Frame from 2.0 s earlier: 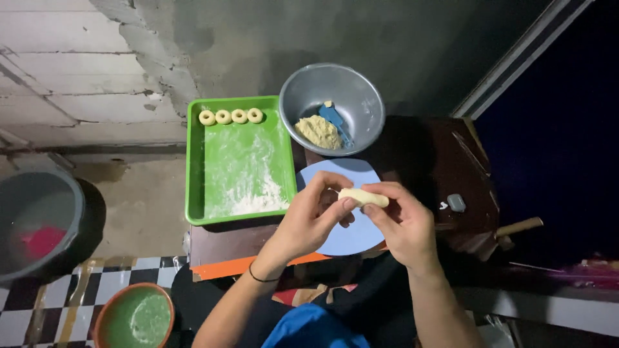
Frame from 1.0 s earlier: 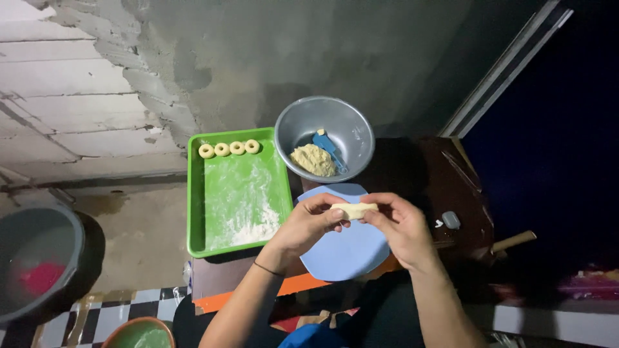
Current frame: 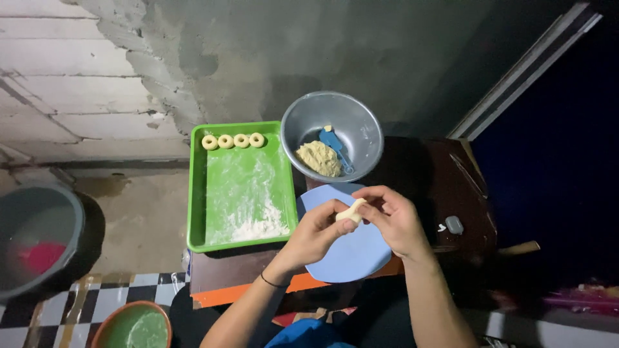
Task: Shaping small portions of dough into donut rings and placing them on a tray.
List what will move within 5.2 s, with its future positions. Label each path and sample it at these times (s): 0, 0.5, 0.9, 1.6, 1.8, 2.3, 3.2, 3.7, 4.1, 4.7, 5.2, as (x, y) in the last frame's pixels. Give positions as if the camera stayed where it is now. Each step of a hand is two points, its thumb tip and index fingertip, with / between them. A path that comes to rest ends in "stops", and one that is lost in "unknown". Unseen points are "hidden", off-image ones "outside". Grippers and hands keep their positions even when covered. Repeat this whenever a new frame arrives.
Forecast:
left hand: (355, 223)/(355, 219) (356, 228)/(357, 226) (360, 232)/(358, 231) (338, 214)/(349, 211) (337, 213)/(352, 212) (348, 214)/(344, 211) (352, 214)/(351, 197) (350, 214)/(345, 188) (350, 218)/(349, 196) (342, 223)/(343, 207) (341, 225)/(340, 207)
right hand: (352, 207)/(352, 193) (370, 199)/(365, 185) (378, 194)/(373, 184) (359, 210)/(350, 187) (353, 212)/(350, 193) (355, 209)/(351, 195) (360, 211)/(360, 195) (358, 217)/(358, 195) (361, 219)/(360, 200) (358, 219)/(355, 206) (364, 212)/(360, 205)

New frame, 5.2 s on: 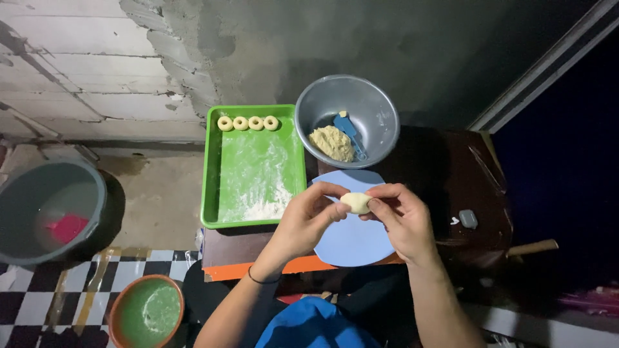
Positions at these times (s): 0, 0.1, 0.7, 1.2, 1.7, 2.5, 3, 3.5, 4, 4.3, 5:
small piece of pale dough: (356, 203) (360, 202) (357, 199) (356, 197) (346, 187) (352, 172) (355, 170) (354, 171) (354, 156) (353, 153) (358, 185)
left hand: (349, 211)/(348, 193) (353, 218)/(350, 190) (349, 208)/(344, 193) (348, 204)/(342, 195) (344, 190)/(339, 186) (344, 195)/(358, 189) (350, 181)/(342, 174) (352, 180)/(341, 171) (352, 170)/(346, 167) (354, 168)/(346, 163) (352, 193)/(350, 188)
right hand: (372, 200)/(368, 192) (375, 199)/(371, 193) (365, 201)/(366, 192) (362, 203)/(367, 195) (354, 191)/(358, 188) (362, 178)/(365, 177) (362, 177)/(368, 176) (362, 177)/(369, 176) (359, 167)/(365, 166) (357, 178)/(357, 163) (365, 198)/(369, 164)

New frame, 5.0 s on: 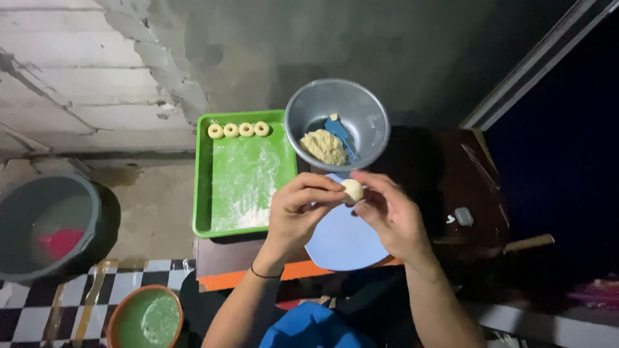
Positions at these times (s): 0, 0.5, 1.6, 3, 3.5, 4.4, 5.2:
small piece of pale dough: (351, 191) (350, 203) (358, 216) (364, 219) (356, 221) (327, 223) hidden
left hand: (346, 200)/(343, 195) (341, 203)/(342, 197) (348, 222)/(348, 215) (352, 225)/(352, 217) (346, 223)/(346, 215) (307, 190)/(333, 171) (322, 213)/(350, 199)
right hand: (359, 205)/(362, 170) (348, 215)/(352, 189) (360, 234)/(358, 207) (365, 245)/(377, 219) (353, 238)/(360, 217) (333, 235)/(330, 216) (325, 247)/(330, 185)

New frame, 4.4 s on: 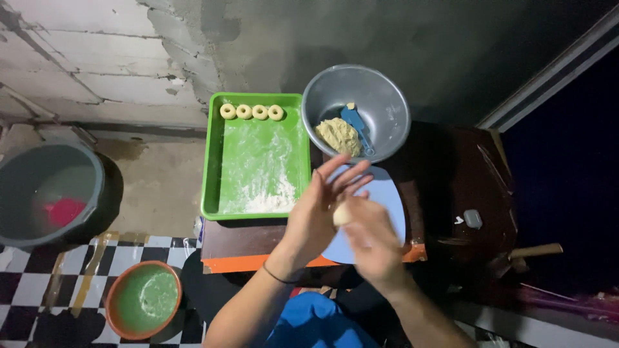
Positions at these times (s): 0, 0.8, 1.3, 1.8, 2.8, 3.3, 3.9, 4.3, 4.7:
small piece of pale dough: (341, 215) hidden hidden (345, 199) hidden hidden hidden hidden (387, 194)
left hand: (327, 179)/(354, 161) (338, 204)/(366, 192) (329, 182)/(354, 175) (334, 170)/(347, 193) (343, 188)/(361, 162) (323, 175)/(355, 162) (319, 188)/(357, 183) (332, 211)/(341, 195) (309, 231)/(309, 232)
right hand: (346, 227)/(346, 208) (344, 239)/(353, 175) (336, 245)/(332, 190) (406, 200)/(411, 171) (336, 223)/(344, 170) (321, 230)/(329, 166) (312, 243)/(309, 211) (346, 229)/(344, 225) (394, 187)/(379, 179)

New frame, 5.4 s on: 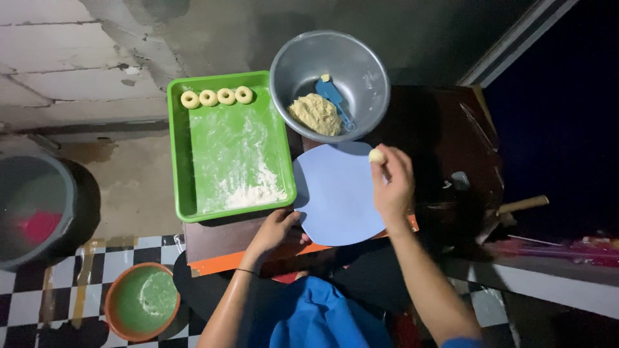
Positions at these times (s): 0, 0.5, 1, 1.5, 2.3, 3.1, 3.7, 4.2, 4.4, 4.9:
small piece of pale dough: (376, 157) (363, 164) (352, 171) (342, 177) hidden (355, 164) (342, 175) (342, 176) (336, 188) (340, 175)
right hand: (368, 165)/(373, 155) (338, 172)/(334, 163) (338, 175)/(339, 157) (341, 173)/(342, 156) (339, 175)/(335, 162) (357, 165)/(355, 157) (339, 174)/(337, 164) (335, 179)/(337, 161) (335, 193)/(328, 183) (334, 181)/(334, 163)

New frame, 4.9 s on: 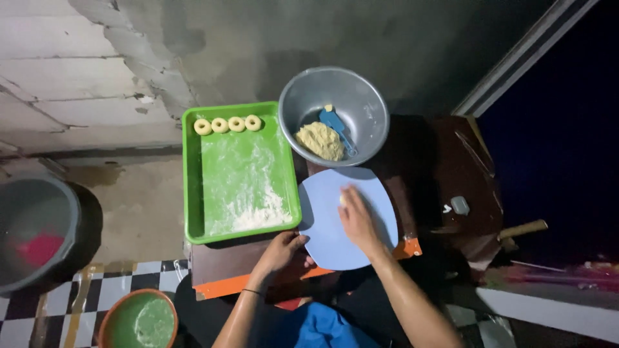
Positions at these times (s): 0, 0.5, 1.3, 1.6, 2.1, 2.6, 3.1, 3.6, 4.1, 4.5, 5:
small piece of pale dough: (344, 200) (345, 203) (348, 197) (341, 203) (347, 198) (383, 192) (336, 211) (338, 201) (382, 183) (341, 199) (341, 204)
right hand: (339, 206)/(339, 189) (348, 209)/(352, 189) (344, 207)/(348, 187) (337, 214)/(332, 202) (345, 200)/(350, 182) (366, 198)/(373, 187) (335, 215)/(332, 204) (336, 202)/(342, 183) (364, 192)/(363, 186) (333, 209)/(329, 199) (337, 215)/(334, 198)

